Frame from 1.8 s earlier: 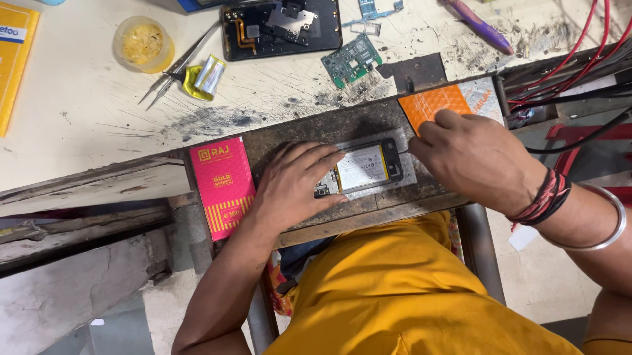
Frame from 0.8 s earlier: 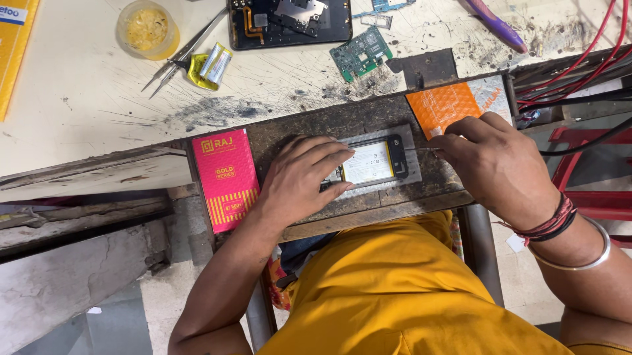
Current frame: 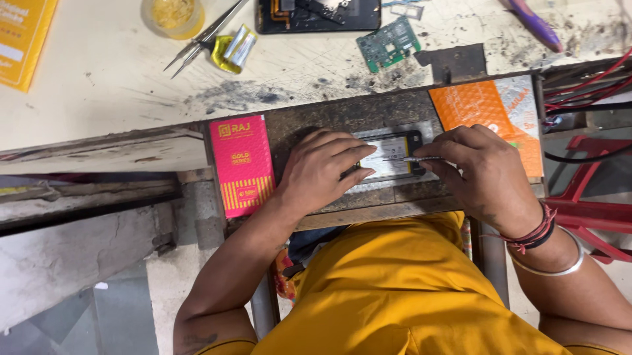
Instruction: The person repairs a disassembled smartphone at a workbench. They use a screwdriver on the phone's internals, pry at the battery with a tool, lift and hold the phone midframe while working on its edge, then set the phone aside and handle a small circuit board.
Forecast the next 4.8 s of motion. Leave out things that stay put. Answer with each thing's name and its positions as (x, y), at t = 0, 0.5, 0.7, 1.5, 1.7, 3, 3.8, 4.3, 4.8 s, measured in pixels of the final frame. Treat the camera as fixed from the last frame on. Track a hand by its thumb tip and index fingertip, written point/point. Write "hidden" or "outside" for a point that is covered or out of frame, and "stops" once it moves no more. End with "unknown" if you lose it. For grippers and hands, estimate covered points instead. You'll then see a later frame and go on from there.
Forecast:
slim metal precision screwdriver: (423, 159) (440, 157) (462, 163) (441, 159) (437, 158) (443, 154) (456, 153) (464, 159) (439, 161)
left hand: (372, 173)/(371, 149) (356, 164)/(367, 158) (353, 166)/(368, 159) (352, 168)/(367, 161) (354, 168)/(366, 161) (352, 167)/(367, 161) (355, 167)/(368, 161) (355, 165)/(367, 160) (363, 162)/(370, 154)
right hand: (431, 166)/(422, 155) (439, 163)/(435, 151) (461, 168)/(459, 159) (464, 170)/(459, 164) (462, 169)/(454, 157) (464, 169)/(447, 161) (480, 172)/(443, 156) (472, 167)/(462, 154) (429, 168)/(427, 153)

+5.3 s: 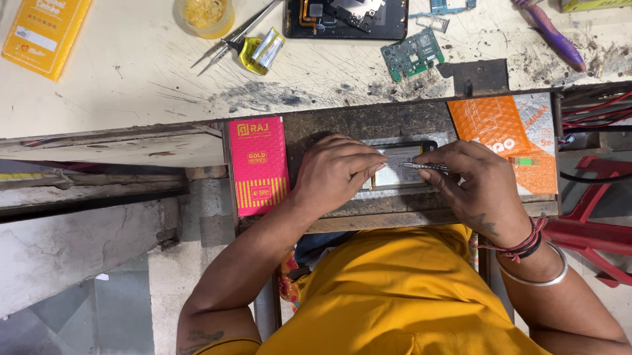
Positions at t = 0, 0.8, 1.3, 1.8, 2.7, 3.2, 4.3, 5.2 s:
slim metal precision screwdriver: (434, 168) (463, 158) (468, 167) (475, 195) (456, 190) stops
left hand: (376, 168)/(382, 161) (336, 27)/(339, 15) (369, 152)/(373, 133) (373, 203)/(381, 149) stops
right hand: (421, 175)/(420, 160) (458, 159)/(464, 148) (467, 171)/(473, 157) (485, 204)/(477, 189) (473, 222)/(457, 200) (467, 206)/(465, 196) (481, 209)/(456, 191) (485, 206)/(470, 192)

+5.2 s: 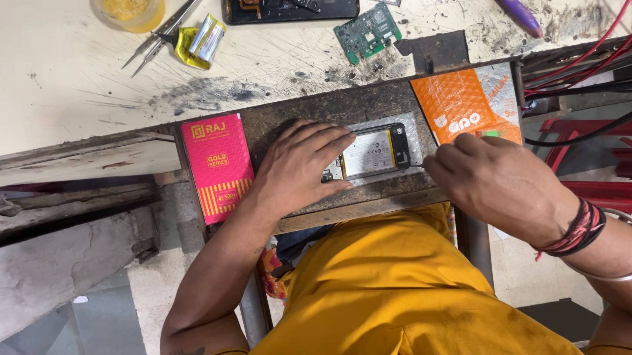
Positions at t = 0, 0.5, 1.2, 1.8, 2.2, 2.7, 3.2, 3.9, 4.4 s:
slim metal precision screwdriver: (427, 166) (435, 167) (406, 160) (441, 169) (437, 169) (407, 164) (410, 163) hidden hidden
left hand: (348, 188)/(350, 136) (349, 188)/(352, 136) (359, 170)/(359, 160) (345, 164)/(353, 163) (345, 166)/(353, 162) (340, 163)/(350, 160) (341, 163)/(352, 160) (344, 156)/(351, 154) (346, 157)/(352, 152)
right hand: (457, 183)/(442, 170) (462, 188)/(431, 169) (401, 169)/(399, 154) (454, 182)/(439, 166) (451, 182)/(433, 165) (431, 193)/(426, 183) (425, 188)/(426, 177) (426, 179)/(418, 168) (423, 172)/(424, 162)

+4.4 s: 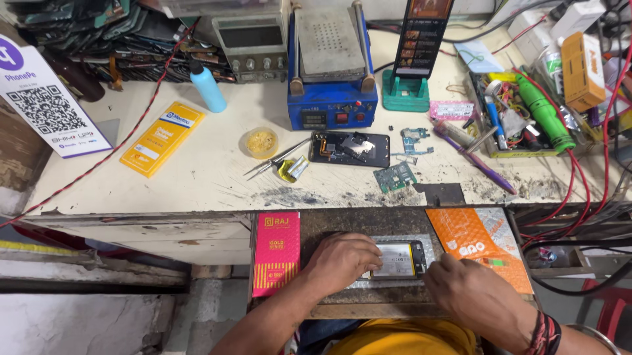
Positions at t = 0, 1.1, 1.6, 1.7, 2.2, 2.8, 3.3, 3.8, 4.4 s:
slim metal precision screwdriver: hidden hidden (432, 280) (434, 279) (447, 276) (465, 285) (443, 283) (422, 270) (459, 259)
left hand: (373, 268)/(378, 265) (370, 267)/(377, 264) (365, 267)/(377, 266) (365, 269)/(376, 269) (368, 273)/(376, 272) (369, 269)/(381, 269) (377, 269)/(388, 267) (378, 263)/(386, 257) (339, 156)/(348, 150)
right hand: (442, 293)/(443, 284) (440, 292)/(426, 280) (448, 300)/(433, 285) (452, 300)/(433, 281) (466, 299)/(436, 276) (460, 292)/(455, 276) (439, 291)/(438, 276) (416, 274)/(416, 263) (454, 261)/(457, 252)

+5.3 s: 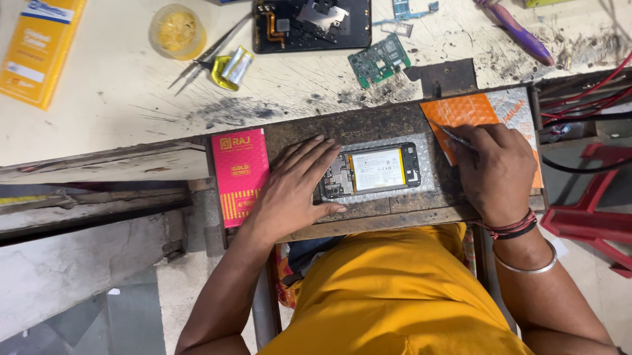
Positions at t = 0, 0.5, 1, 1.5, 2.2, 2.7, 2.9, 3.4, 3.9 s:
opened smartphone with exposed battery: (371, 171) (373, 171) (363, 138) (331, 125) (349, 133) (355, 133) (356, 133) (349, 129) (356, 133)
left hand: (346, 208)/(337, 143) (345, 203)/(346, 156) (356, 182)/(359, 99) (300, 125)/(362, 108) (324, 129)/(377, 111) (330, 124)/(382, 117) (334, 124)/(383, 114) (324, 120)/(377, 114) (332, 123)/(382, 117)
right hand: (452, 140)/(459, 134) (406, 176)/(408, 138) (404, 166)/(397, 154) (379, 181)/(382, 158) (379, 185)/(380, 165) stops

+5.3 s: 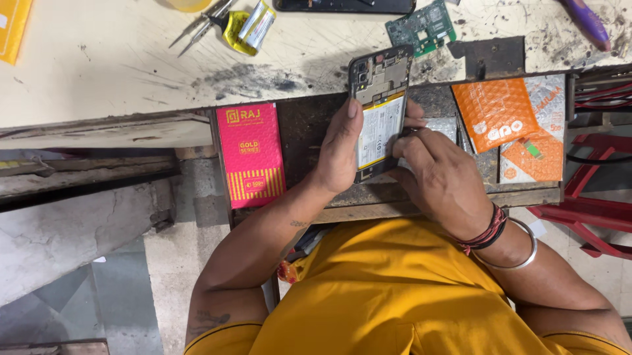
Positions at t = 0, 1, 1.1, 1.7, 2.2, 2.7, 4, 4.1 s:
opened smartphone with exposed battery: (379, 115) (375, 108) (376, 111) (346, 111) (335, 115) stops
left hand: (347, 105)/(398, 94) (338, 97)/(403, 94) (340, 100)/(403, 97) (293, 117)/(382, 94) (281, 130)/(365, 96) (289, 131)/(365, 88) (300, 132)/(362, 90) (298, 125)/(360, 86)
right hand: (394, 175)/(397, 153) (397, 170)/(409, 147) (400, 172)/(408, 149) (410, 172)/(408, 150) (409, 191)/(401, 157) (403, 191)/(391, 150) (386, 189)/(371, 163) (384, 189)/(376, 158)

